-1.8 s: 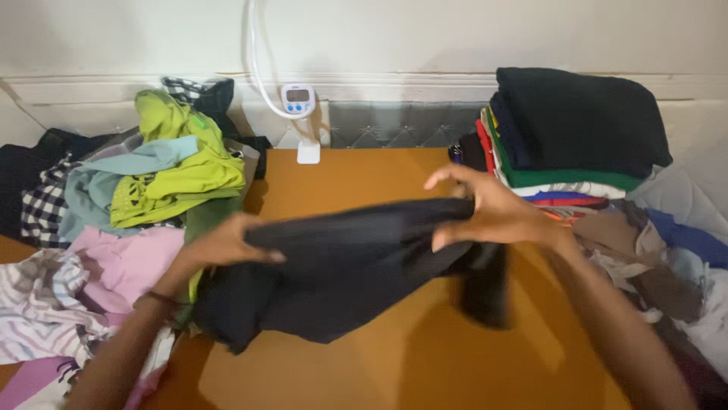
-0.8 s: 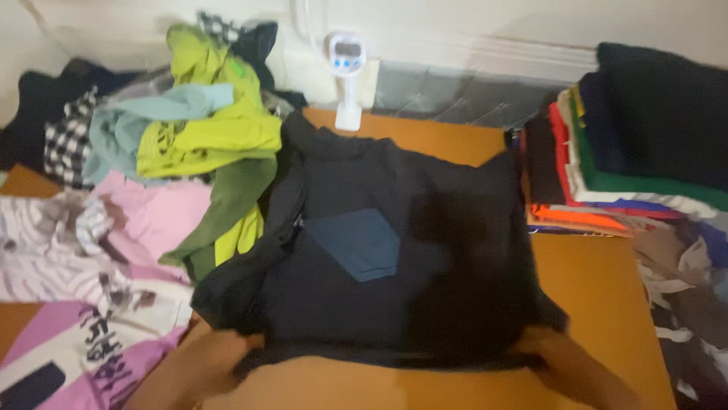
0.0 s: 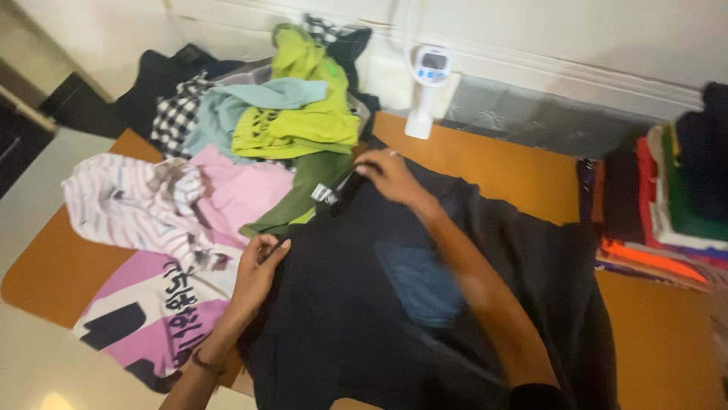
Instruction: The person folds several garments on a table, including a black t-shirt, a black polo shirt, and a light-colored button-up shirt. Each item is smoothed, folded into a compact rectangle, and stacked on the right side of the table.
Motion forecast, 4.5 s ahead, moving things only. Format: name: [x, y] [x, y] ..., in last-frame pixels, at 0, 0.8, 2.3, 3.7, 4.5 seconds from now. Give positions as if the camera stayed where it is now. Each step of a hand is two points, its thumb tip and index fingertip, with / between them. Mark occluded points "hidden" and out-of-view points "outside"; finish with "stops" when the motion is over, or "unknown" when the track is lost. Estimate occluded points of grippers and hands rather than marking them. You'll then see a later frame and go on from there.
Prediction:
black t-shirt with blue patch: [415, 290] [419, 292] [559, 26] [430, 289] [441, 254]
pink, white and black printed jersey: [159, 313] [159, 313] [159, 313] [159, 313] [133, 279]
left hand: [290, 246]/[279, 246] [354, 232]/[323, 174] outside [347, 280]/[330, 256] [203, 253]/[188, 227]
right hand: [358, 172]/[356, 165] [342, 195]/[335, 172] outside [396, 192]/[391, 181] [319, 136]/[335, 121]

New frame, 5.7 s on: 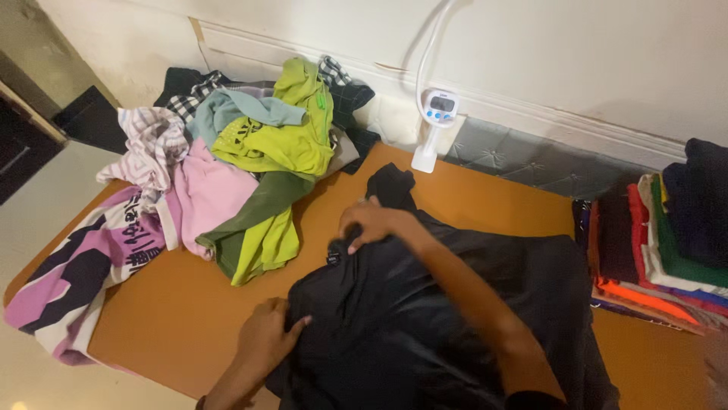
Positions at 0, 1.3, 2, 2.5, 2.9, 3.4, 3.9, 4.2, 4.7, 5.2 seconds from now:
black t-shirt with blue patch: [432, 319] [415, 309] [427, 298] [409, 310] [421, 294] [416, 309] [395, 317] [398, 319] [406, 314] [419, 305]
left hand: [309, 311]/[288, 299] [323, 259]/[313, 251] [377, 151]/[364, 148] [300, 289]/[291, 280] [288, 383]/[273, 363] [237, 392]/[224, 385] [248, 291]/[235, 285] [247, 292]/[228, 293] [406, 207]/[400, 191] [412, 179]/[400, 159]
right hand: [354, 249]/[345, 231] [405, 192]/[422, 177] [422, 170]/[428, 173] [395, 191]/[397, 181] [292, 296]/[273, 278] [328, 226]/[311, 211] [316, 201]/[312, 193] [314, 206]/[312, 193] [531, 246]/[541, 236] [547, 264]/[577, 253]

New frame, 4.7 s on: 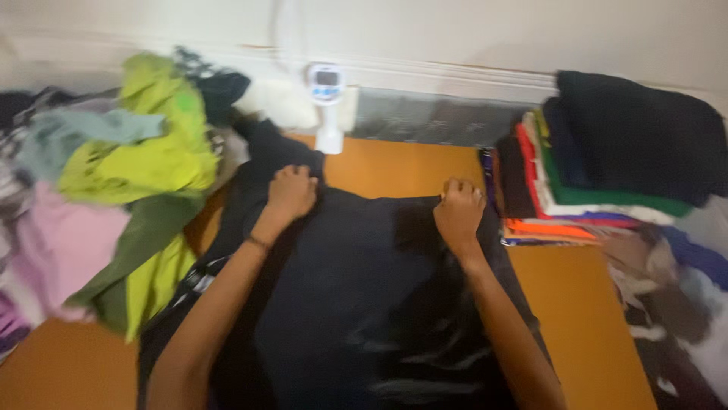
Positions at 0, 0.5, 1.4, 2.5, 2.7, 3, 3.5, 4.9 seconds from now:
black t-shirt with blue patch: [341, 290] [356, 275] [359, 271] [371, 297] [364, 293] [358, 282] [335, 274] [377, 256]
left hand: [315, 183]/[305, 167] [315, 152]/[299, 133] [350, 175]/[335, 160] [409, 251]/[410, 241] [268, 270]/[257, 260] [190, 363]/[148, 368] [164, 303]/[121, 295] [224, 338]/[225, 310]
right hand: [441, 195]/[447, 183] [458, 207]/[481, 191] [458, 276]/[463, 256] [512, 344]/[521, 324] [453, 400]/[451, 392] [436, 334]/[432, 325] [493, 301]/[488, 289] [528, 364]/[514, 345]

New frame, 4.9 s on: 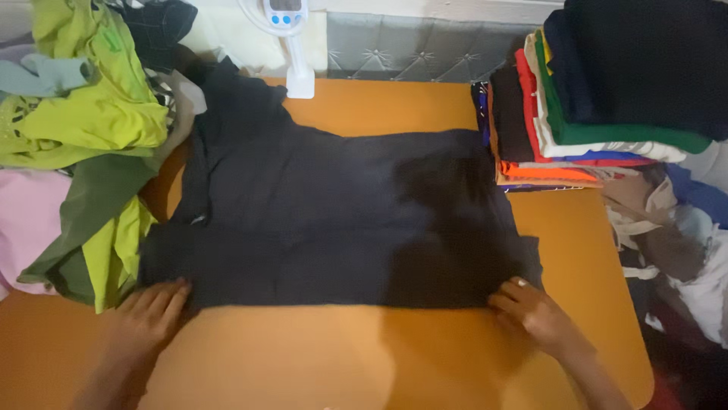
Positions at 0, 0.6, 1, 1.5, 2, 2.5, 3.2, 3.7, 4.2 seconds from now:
black t-shirt with blue patch: [347, 216] [324, 271] [333, 269] [335, 263] [349, 267] [338, 310] [354, 319] [348, 312] [332, 309]
left hand: [187, 313]/[185, 285] [177, 287]/[166, 274] [114, 290]/[87, 264] [106, 275]/[89, 253] [213, 133]/[191, 135] [139, 259]/[134, 250] [186, 298]/[159, 278] [192, 282]/[159, 256] [173, 284]/[119, 291]
right hand: [505, 316]/[492, 297] [457, 303]/[447, 289] [465, 232]/[461, 216] [477, 202]/[464, 174] [488, 199]/[494, 187] [531, 288]/[526, 271] [520, 296]/[530, 280] [545, 255]/[545, 258] [346, 266]/[350, 243]

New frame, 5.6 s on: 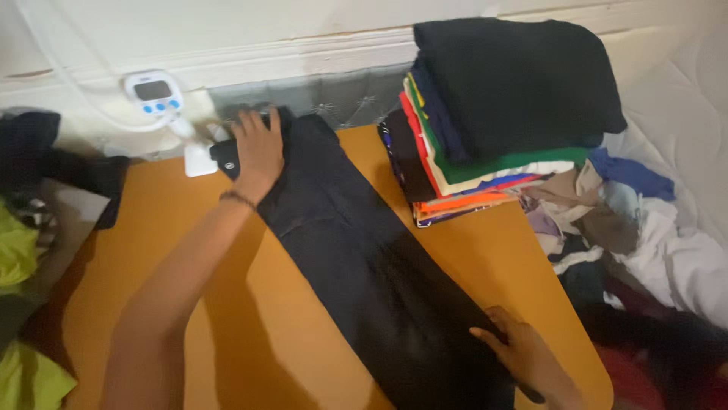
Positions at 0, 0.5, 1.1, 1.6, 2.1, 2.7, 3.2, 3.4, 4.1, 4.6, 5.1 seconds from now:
black t-shirt with blue patch: [370, 262] [360, 263] [348, 230] [334, 233] [319, 295] [325, 307] [321, 310] [314, 312] [314, 225] [313, 275] [322, 301]
left hand: [284, 147]/[273, 104] outside [328, 278]/[331, 273] [356, 315]/[331, 319] [272, 392]/[260, 366] [258, 323]/[260, 317] [249, 326]/[246, 316] [247, 382]/[255, 346] [262, 238]/[259, 236] [245, 327]/[246, 296] [247, 320]/[262, 307]
right hand: [475, 332]/[486, 314] [527, 371]/[495, 353] [421, 239]/[421, 225] [418, 251]/[432, 240] [383, 352]/[400, 331] [384, 297]/[393, 289] [387, 297]/[385, 286] [398, 341]/[373, 324] [361, 232]/[372, 226] [394, 302]/[384, 269] [406, 317]/[385, 302]

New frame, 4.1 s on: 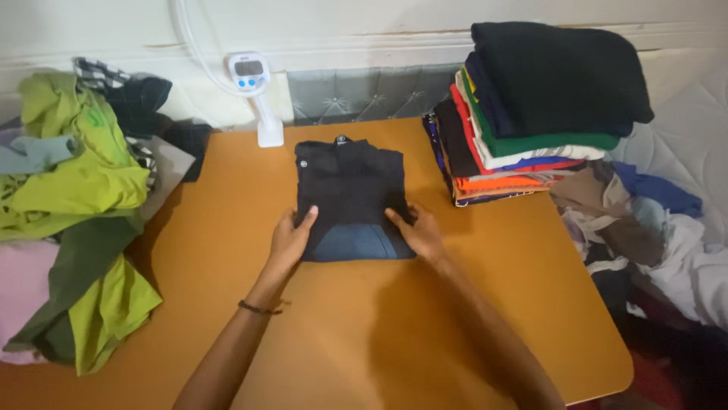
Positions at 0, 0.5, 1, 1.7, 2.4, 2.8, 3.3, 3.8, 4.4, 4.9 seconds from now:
black t-shirt with blue patch: [353, 203] [353, 241] [360, 263] [348, 232] [351, 243] [349, 245] [352, 241] [349, 258] [430, 272] [583, 48]
left hand: [310, 208]/[305, 209] [292, 281]/[294, 254] [295, 274]/[308, 265] [308, 237]/[302, 249] [355, 239]/[339, 212] [349, 243]/[314, 218] [343, 240]/[306, 225] [328, 258]/[318, 236] [388, 264]/[388, 242] [527, 37]/[497, 23]
right hand: [394, 213]/[402, 210] [423, 272]/[415, 241] [434, 283]/[417, 267] [391, 228]/[404, 232] [361, 217]/[383, 193] [372, 223]/[403, 204] [374, 237]/[400, 223] [373, 244]/[377, 229] [484, 279]/[481, 260] [676, 47]/[675, 40]

